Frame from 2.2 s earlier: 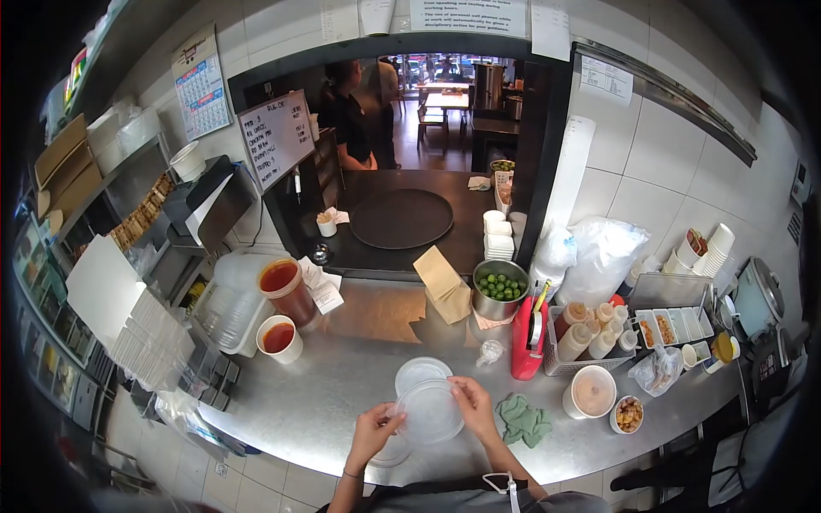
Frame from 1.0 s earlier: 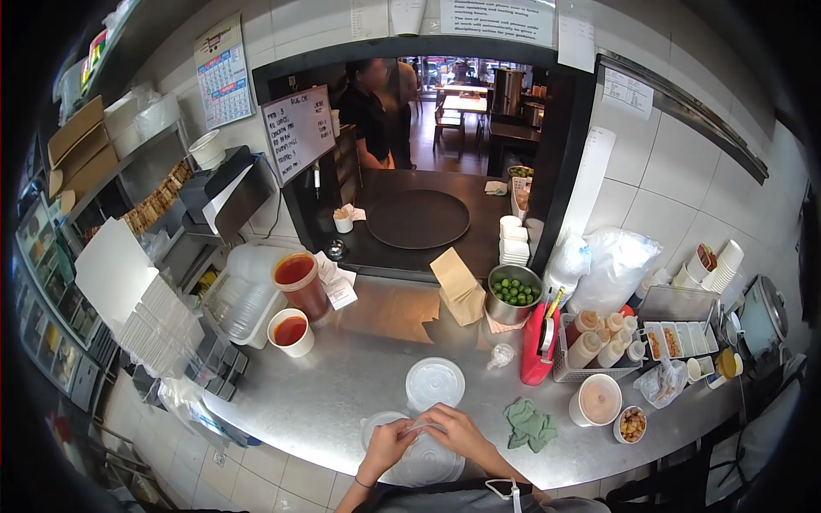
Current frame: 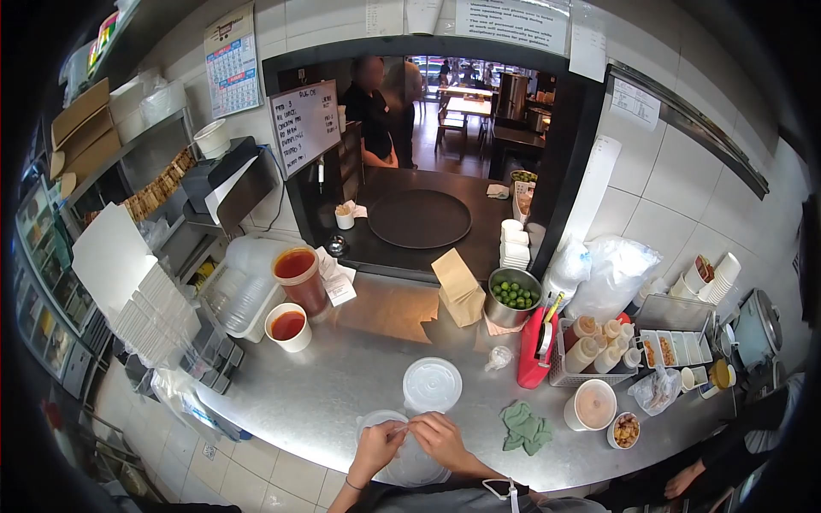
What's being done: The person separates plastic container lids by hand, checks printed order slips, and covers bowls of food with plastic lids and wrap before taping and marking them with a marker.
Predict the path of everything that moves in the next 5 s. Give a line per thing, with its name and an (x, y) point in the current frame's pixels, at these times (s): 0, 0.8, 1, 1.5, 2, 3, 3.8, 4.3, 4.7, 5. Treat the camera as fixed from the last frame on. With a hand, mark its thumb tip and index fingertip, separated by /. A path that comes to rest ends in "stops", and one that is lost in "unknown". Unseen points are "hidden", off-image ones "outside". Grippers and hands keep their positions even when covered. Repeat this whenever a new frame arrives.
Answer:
clear round plastic lid: (414, 458) (422, 461) (420, 464) (427, 449) (391, 434) (390, 445) (381, 422) stops
stack of clear plastic lids: (378, 426) (378, 426) (378, 426) (378, 426) (378, 426) (393, 447) (382, 423) stops
clear round plastic lid: (432, 385) (432, 385) (432, 385) (432, 385) (432, 385) (432, 385) (432, 385) (432, 385) (432, 385) (449, 387)
left hand: (405, 433)/(403, 428) (405, 437)/(411, 436) (407, 443)/(411, 447) (351, 417)/(357, 420) (346, 429)/(340, 420) (380, 458)/(364, 443) (366, 426)/(338, 405) (441, 437)/(431, 408) (452, 434)/(430, 406) (452, 431)/(420, 401)
right hand: (415, 434)/(414, 428) (421, 438)/(419, 432) (420, 446)/(417, 440) (453, 415)/(450, 414) (406, 415)/(399, 403) (411, 452)/(394, 422) (434, 415)/(430, 402) (447, 423)/(444, 415) (444, 421)/(445, 414) (444, 414)/(446, 411)

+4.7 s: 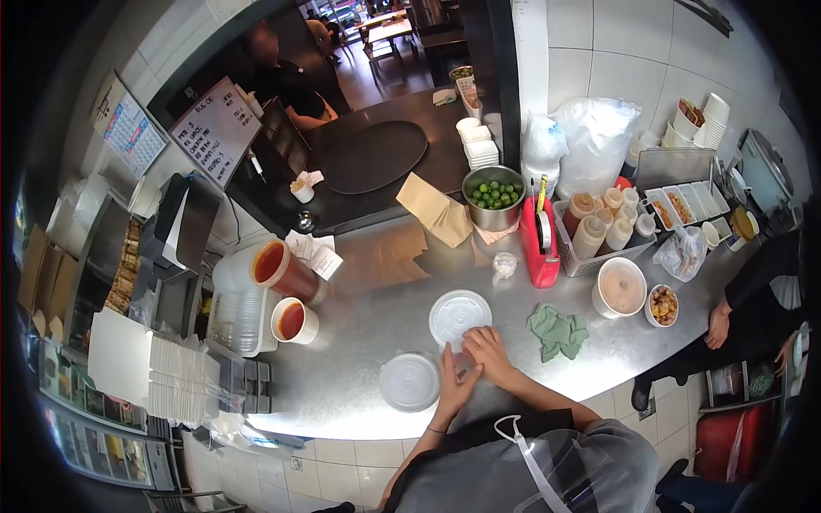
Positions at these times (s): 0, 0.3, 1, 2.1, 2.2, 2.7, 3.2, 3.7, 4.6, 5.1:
clear round plastic lid: (460, 319) (462, 317) (459, 319) (460, 401) (461, 402) (461, 405) (459, 406) (458, 406) (452, 408) (445, 412)
left hand: (480, 368)/(449, 344) (478, 365)/(437, 344) (425, 360)/(428, 338) (437, 385)/(438, 372) (435, 385)/(435, 373) (436, 385)/(437, 374) (433, 385)/(435, 374) (433, 384)/(433, 373) (429, 396)/(434, 389) (414, 392)/(420, 393)
right hand: (469, 355)/(467, 348) (465, 348)/(465, 344) (497, 328)/(499, 324) (443, 381)/(438, 374) (440, 382)/(435, 375) (443, 384)/(438, 379) (442, 385)/(438, 381) (443, 386)/(434, 379) (439, 401)/(433, 392) (434, 406)/(432, 401)

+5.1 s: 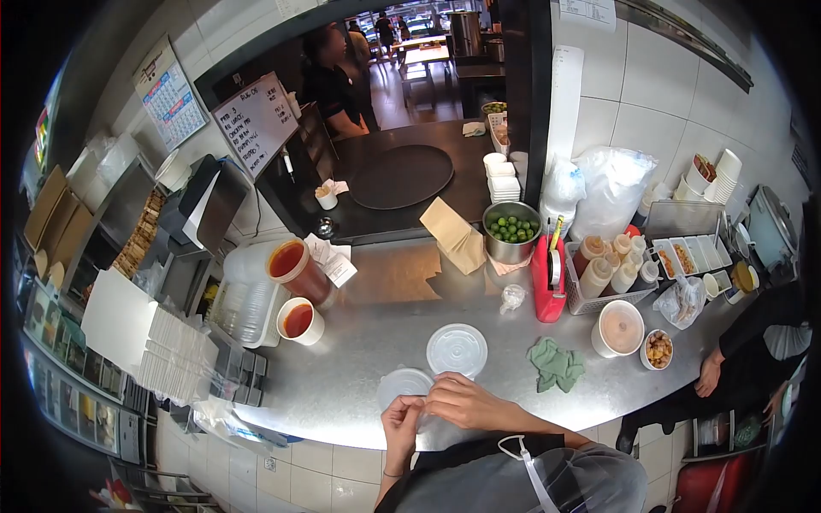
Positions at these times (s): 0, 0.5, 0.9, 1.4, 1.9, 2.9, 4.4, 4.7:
clear round plastic lid: (444, 425) (438, 411) (420, 409) (402, 401) (396, 400) stops
clear round plastic lid: (457, 350) (457, 350) (457, 350) (457, 350) (457, 350) (479, 351) (465, 395) (460, 383)
left hand: (416, 402)/(422, 403) (397, 402)/(404, 400) (377, 418)/(374, 410) (399, 412)/(367, 397) (473, 396)/(455, 371) (484, 396)/(466, 364) (444, 393)/(447, 386) (442, 392)/(445, 388)
right hand: (437, 415)/(435, 411) (450, 377)/(451, 371) (435, 390)/(425, 371) (453, 382)/(452, 369) (472, 380)/(472, 374) (480, 366)/(480, 362) (476, 361)/(469, 353) (478, 356)/(471, 348)

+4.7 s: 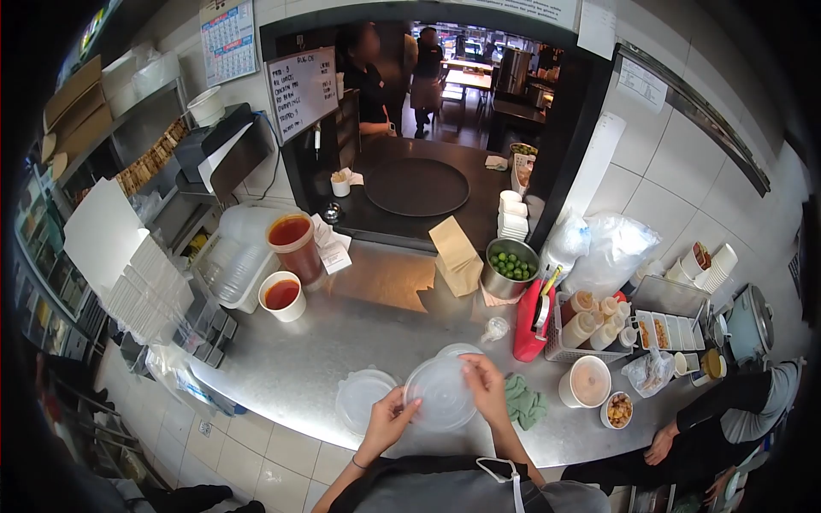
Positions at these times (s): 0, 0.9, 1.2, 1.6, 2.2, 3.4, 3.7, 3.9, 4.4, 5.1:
clear round plastic lid: (441, 394) (429, 425) (424, 429) (418, 431) (420, 432) (417, 435) (413, 436) (412, 435) (406, 433) hidden
left hand: (418, 400)/(421, 397) (418, 403)/(420, 394) (416, 405)/(415, 397) (408, 404)/(406, 397) (408, 405)/(407, 398) (407, 405)/(405, 402) (404, 406)/(402, 402) (404, 406)/(402, 402) (398, 403)/(396, 401) (399, 407)/(406, 409)
right hand: (460, 374)/(455, 364) (441, 398)/(436, 383) (431, 402)/(430, 389) (421, 401)/(420, 394) (422, 401)/(420, 393) (421, 408)/(417, 399) (417, 411)/(414, 404) (416, 412)/(413, 404) (411, 411)/(407, 403) (414, 415)/(410, 409)

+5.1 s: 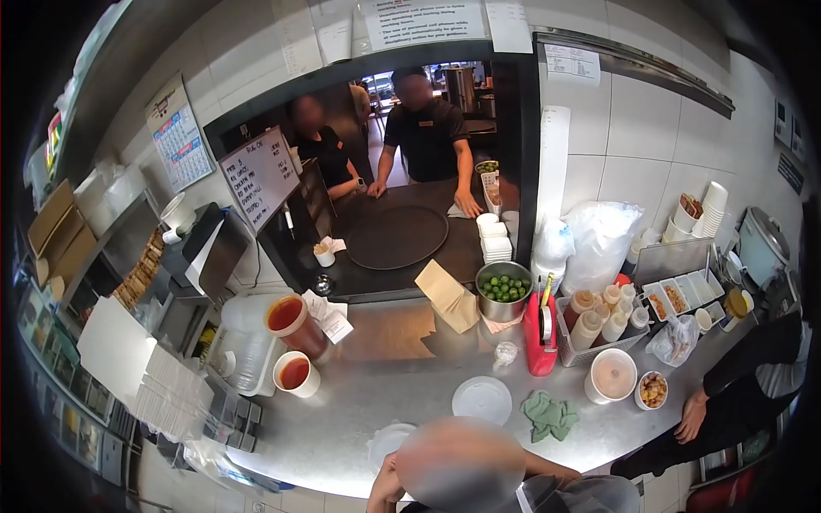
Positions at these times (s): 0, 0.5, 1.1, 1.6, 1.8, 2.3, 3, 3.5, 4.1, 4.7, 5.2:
stack of clear plastic lids: (389, 444) (389, 444) (389, 444) (413, 465) (427, 475) (417, 473) (410, 433) stops
clear round plastic lid: hidden hidden (428, 468) (419, 463) (432, 474) (420, 469) (412, 431) stops
short printed order slip: (227, 364) (227, 364) (227, 364) (227, 364) (227, 364) (227, 364) (227, 364) hidden hidden (167, 439) (185, 445)
printed order slip: (172, 236) (172, 236) (172, 236) (172, 236) (172, 236) hidden hidden hidden hidden (172, 439) (179, 438)
left hand: (420, 455)/(428, 455) (355, 438)/(361, 440) (381, 448)/(394, 453) (390, 464)/(377, 455) (408, 477)/(390, 465) (412, 488)/(391, 465) (319, 462)/(314, 447) (173, 452)/(177, 437) (137, 405)/(132, 398) (141, 421)/(109, 402) (157, 444)/(130, 429)
right hand: (432, 460)/(428, 456) (438, 465)/(439, 463) (427, 449)/(417, 438) (413, 444)/(409, 432) (424, 457)/(426, 439) (418, 475)/(403, 443) (277, 397)/(267, 376) (242, 381)/(235, 375) (242, 368)/(238, 364) (120, 411)/(119, 409) (137, 275)/(139, 275)

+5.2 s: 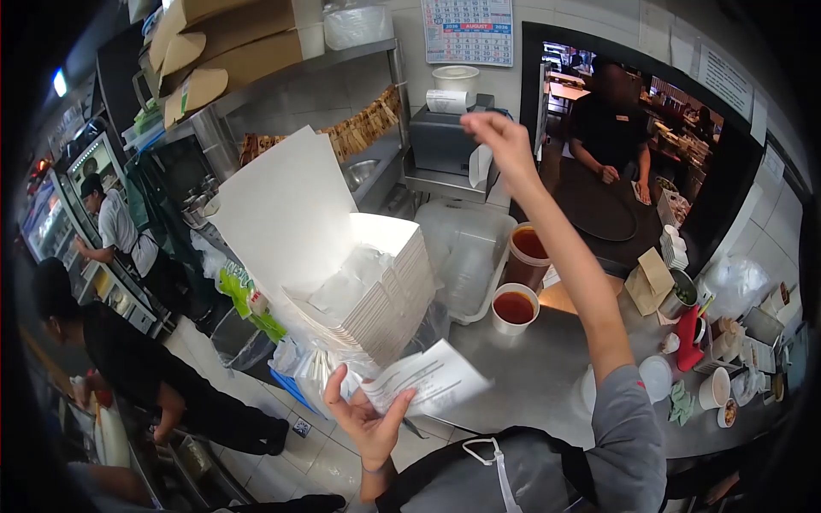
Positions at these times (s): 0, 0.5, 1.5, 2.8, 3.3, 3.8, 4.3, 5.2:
short printed order slip: (413, 385) (421, 435) (536, 398) hidden (546, 384) (537, 383) (534, 377) (505, 389)
printed order slip: (446, 378) (455, 434) (569, 400) hidden (581, 376) (573, 351) (576, 338) (580, 235)
long printed order slip: (446, 101) (440, 96) (756, 238) hidden hidden hidden hidden hidden
left hand: (408, 392)/(336, 364) (434, 444)/(379, 424) (556, 406)/(529, 392) unknown
right hand: (474, 122)/(462, 123) (444, 103)/(442, 96) (762, 253)/(768, 219) unknown

